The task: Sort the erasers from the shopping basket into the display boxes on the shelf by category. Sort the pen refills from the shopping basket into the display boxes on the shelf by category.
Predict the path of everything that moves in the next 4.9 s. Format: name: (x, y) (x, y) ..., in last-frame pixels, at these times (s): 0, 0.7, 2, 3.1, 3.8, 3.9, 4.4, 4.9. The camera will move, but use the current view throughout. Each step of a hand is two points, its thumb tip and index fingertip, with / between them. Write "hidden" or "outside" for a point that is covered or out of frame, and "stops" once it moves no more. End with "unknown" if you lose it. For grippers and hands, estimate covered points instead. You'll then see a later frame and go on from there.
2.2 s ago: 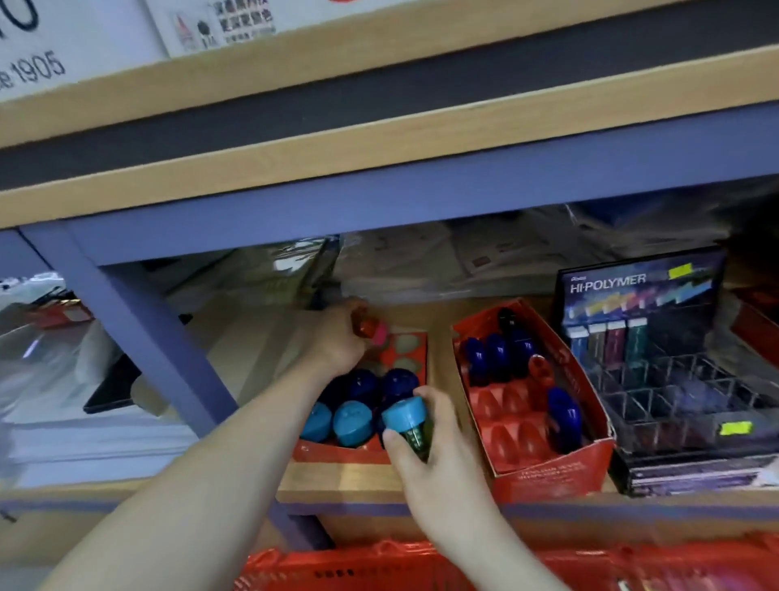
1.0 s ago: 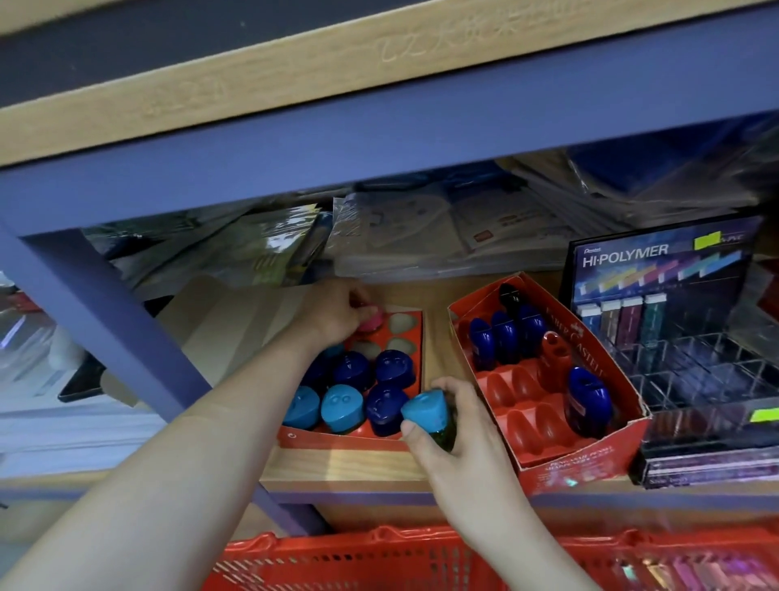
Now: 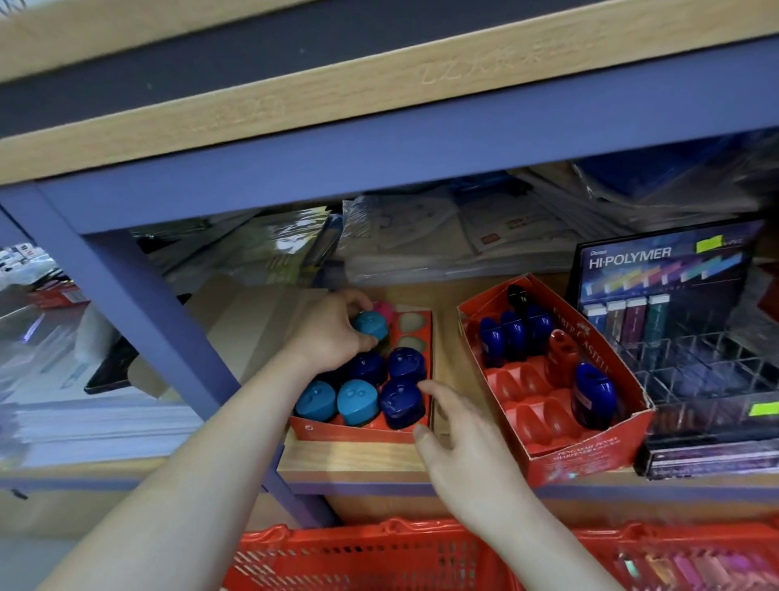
left hand: (376, 340)/(372, 308) (364, 325)/(372, 319) outside outside outside outside outside outside
right hand: (414, 415)/(416, 362) (415, 419)/(422, 373) outside outside outside outside outside outside

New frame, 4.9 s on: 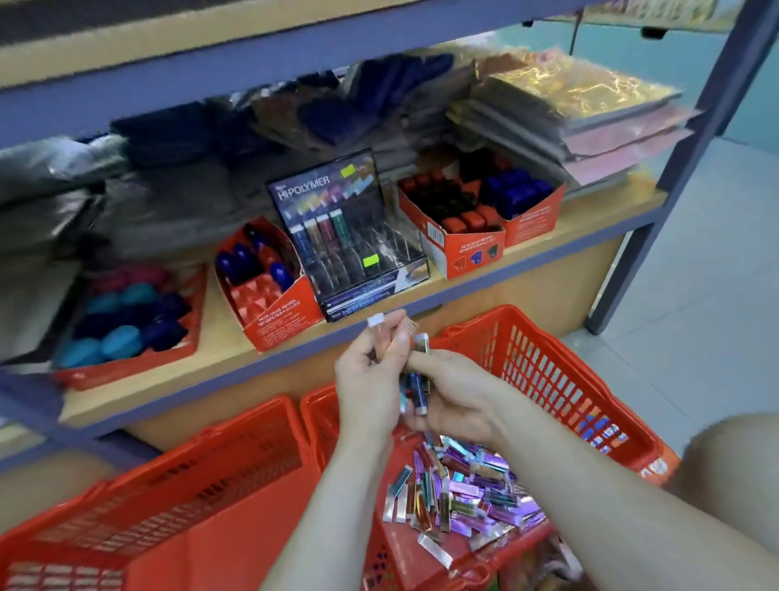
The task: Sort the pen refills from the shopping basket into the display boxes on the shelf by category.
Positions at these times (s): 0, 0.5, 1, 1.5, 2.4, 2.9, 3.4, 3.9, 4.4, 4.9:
Hi-Polymer eraser display box: (346, 238) (346, 238) (340, 239) (354, 256) stops
bunch of slim metallic erasers: (416, 375) (402, 314) (371, 258) (387, 261) (398, 233) (435, 230) (434, 226) (417, 231) (424, 223) (419, 214)
slim rose-gold eraser: (380, 335) (291, 297) (257, 291) (302, 261) (353, 255) (316, 230) (325, 247) hidden hidden hidden
slim rose-gold eraser: hidden hidden hidden hidden (374, 246) (402, 243) (396, 242) (368, 237) (311, 227) (327, 248)
slim teal eraser: hidden hidden hidden hidden (385, 218) (422, 212) (421, 209) (403, 218) (407, 209) (392, 213)
left hand: (408, 335)/(410, 318) (305, 293)/(312, 276) (265, 287)/(279, 275) (301, 251)/(316, 249) (359, 246)/(353, 216) (304, 221)/(307, 211) (320, 234)/(319, 220) (349, 234)/(357, 235) (295, 221)/(307, 219) (322, 237)/(320, 232)
right hand: (387, 361)/(383, 364) (390, 310)/(377, 307) (361, 269)/(363, 256) (372, 272)/(385, 270) (362, 233)/(366, 240) (400, 226)/(400, 230) (398, 223)/(403, 230) (380, 234)/(383, 228) (398, 222)/(398, 209) (386, 218)/(391, 215)

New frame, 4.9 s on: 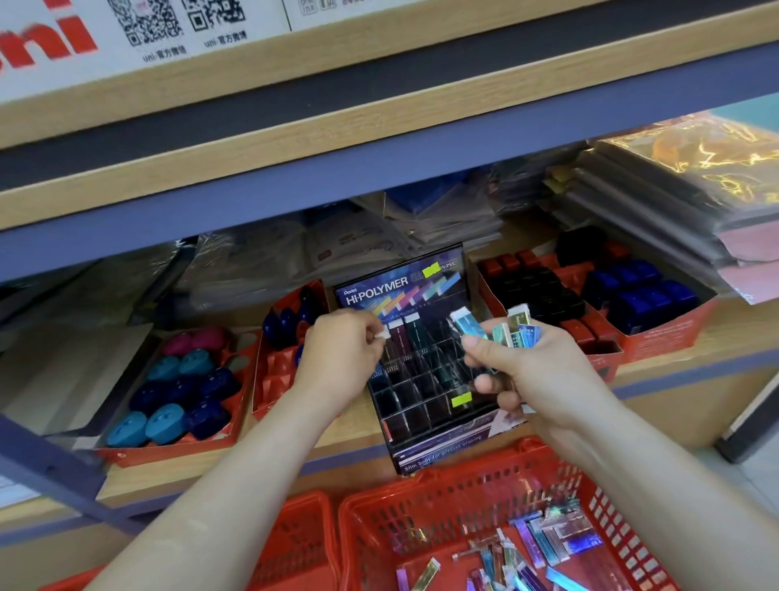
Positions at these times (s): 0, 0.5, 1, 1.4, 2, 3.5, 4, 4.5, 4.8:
bunch of slim metallic erasers: (505, 336) (496, 344) (505, 350) (523, 339) (525, 335) (508, 342) (508, 348) (501, 339) (506, 333)
slim teal eraser: (470, 329) (443, 347) (361, 333) (407, 315) (420, 333) hidden hidden hidden hidden
slim rose-gold eraser: hidden hidden hidden (498, 335) (495, 333) (379, 345) (386, 349) hidden hidden
slim teal eraser: hidden hidden hidden hidden hidden (496, 346) (485, 348) (454, 355) (459, 368)
slim blue eraser: hidden hidden hidden hidden hidden (514, 332) (518, 350) (496, 339) (502, 335)
left hand: (382, 332)/(381, 325) (429, 335)/(433, 325) (348, 321)/(352, 312) (397, 303)/(400, 296) (418, 312)/(415, 305) (368, 328)/(369, 317) (383, 333)/(379, 316) (411, 314)/(425, 313) (467, 376)/(459, 335)
right hand: (461, 337)/(468, 330) (444, 356)/(446, 347) (475, 333)/(461, 330) (494, 323)/(487, 330) (492, 336)/(489, 333) (492, 328)/(476, 336) (477, 342)/(473, 341) (462, 361)/(463, 343) (455, 339)/(464, 343)

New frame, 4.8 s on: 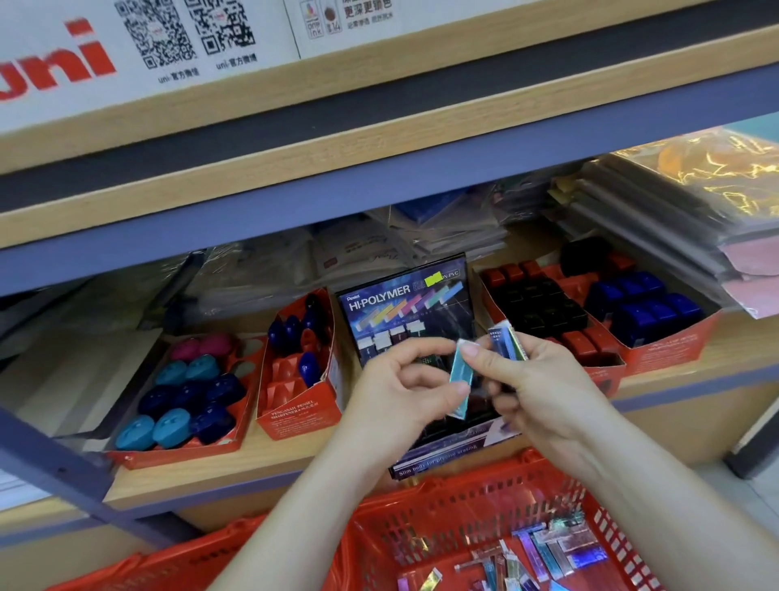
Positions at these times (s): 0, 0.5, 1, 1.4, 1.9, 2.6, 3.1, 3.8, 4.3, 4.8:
bunch of slim metallic erasers: (506, 345) (523, 350) (528, 342) (516, 346) hidden hidden hidden hidden hidden hidden
slim teal eraser: (460, 379) (400, 322) (423, 334) (427, 349) hidden hidden hidden hidden hidden hidden
slim blue eraser: (503, 346) (517, 352) (521, 346) (502, 349) (476, 359) (360, 353) (366, 352) (372, 363) hidden hidden
slim gold eraser: hidden (531, 349) (538, 338) (531, 342) (516, 345) (509, 358) (504, 352) (477, 354) (440, 362) (432, 332)
left hand: (468, 386)/(460, 346) (394, 305)/(392, 289) (422, 312)/(426, 306) (429, 330)/(421, 317) (460, 358)/(462, 350) (358, 342)/(360, 323) (362, 329)/(361, 315) (372, 351)/(368, 327) (427, 350)/(430, 337) (431, 311)/(430, 306)
right hand: (456, 350)/(466, 353) (512, 326)/(487, 328) (511, 336)/(498, 330) (491, 341)/(487, 343) (469, 361)/(471, 349) (488, 336)/(460, 341) (480, 335)/(472, 336) (466, 348)/(460, 345) (453, 372)/(450, 368) (490, 375)/(477, 355)

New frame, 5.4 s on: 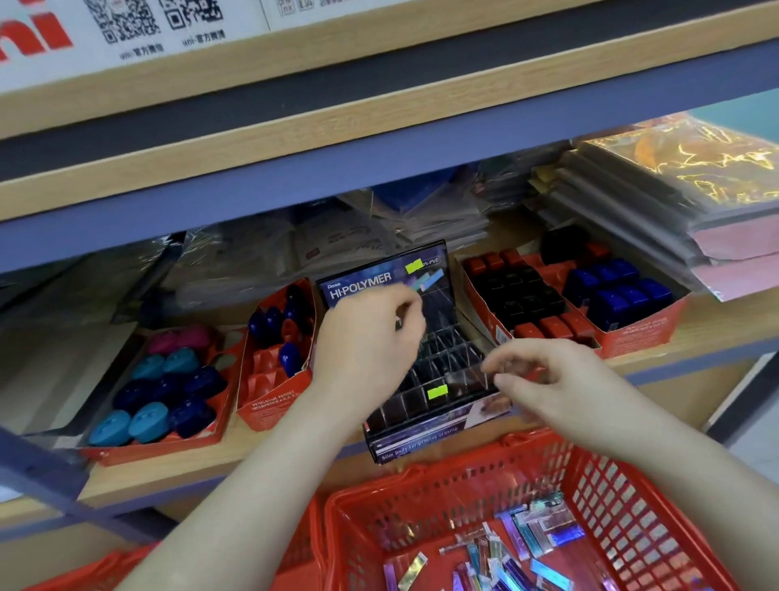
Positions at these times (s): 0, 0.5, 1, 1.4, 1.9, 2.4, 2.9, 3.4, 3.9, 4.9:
bunch of slim metallic erasers: hidden hidden hidden hidden outside outside outside (520, 556) (483, 448) (485, 353)
slim purple eraser: hidden hidden hidden hidden hidden (488, 585) outside (478, 543) (403, 406) (346, 321)
slim teal eraser: hidden hidden hidden hidden hidden hidden hidden hidden (462, 457) (468, 359)
left hand: (416, 299)/(425, 303) outside outside outside outside/(484, 573) outside/(499, 567) outside (492, 562)/(492, 544) (411, 419)/(418, 415) (332, 311)/(339, 301)
right hand: (493, 374)/(476, 369) outside outside/(577, 568) outside outside outside outside/(544, 590) (473, 530)/(489, 543) (441, 397)/(437, 414) (447, 348)/(438, 349)

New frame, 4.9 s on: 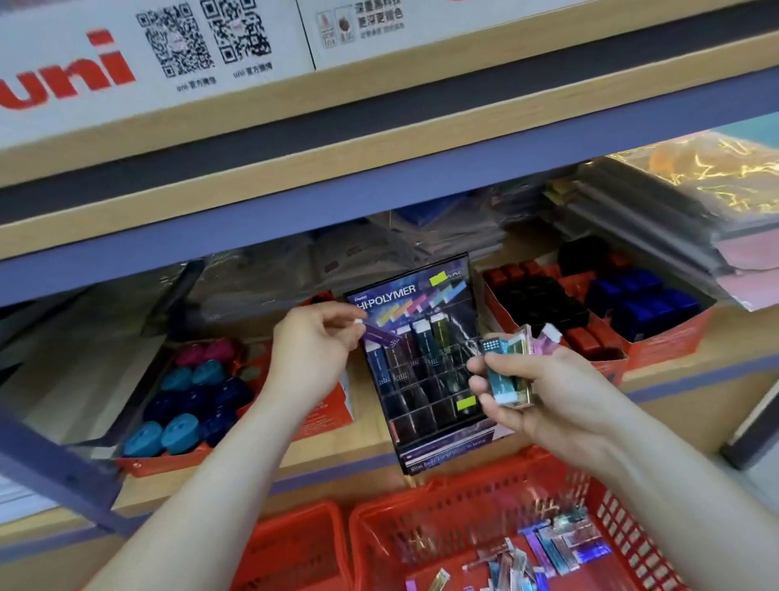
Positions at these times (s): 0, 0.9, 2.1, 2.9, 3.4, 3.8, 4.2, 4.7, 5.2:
bunch of slim metallic erasers: (516, 364) (516, 364) (550, 355) (546, 358) (541, 357) (534, 371) (526, 374) (522, 367) (527, 356)
slim purple eraser: (376, 334) (403, 327) (458, 320) (466, 330) stops
slim teal eraser: (499, 370) (496, 366) (526, 354) (510, 340) (490, 380) (458, 383) (369, 363) (390, 336) (433, 342)
left hand: (362, 324)/(368, 314) (394, 305)/(397, 298) (457, 296)/(460, 292) (525, 348)/(533, 353) (475, 391)/(485, 368) (436, 396)/(438, 386) (348, 351)/(349, 343) (370, 324)/(374, 318) (428, 321)/(429, 313)
right hand: (478, 360)/(468, 360) (490, 365)/(507, 379) (516, 347)/(509, 353) (500, 343)/(491, 354) (490, 368)/(495, 374) (481, 352)/(484, 374) (494, 356)/(478, 367) (493, 365)/(484, 364) (496, 350)/(496, 356)

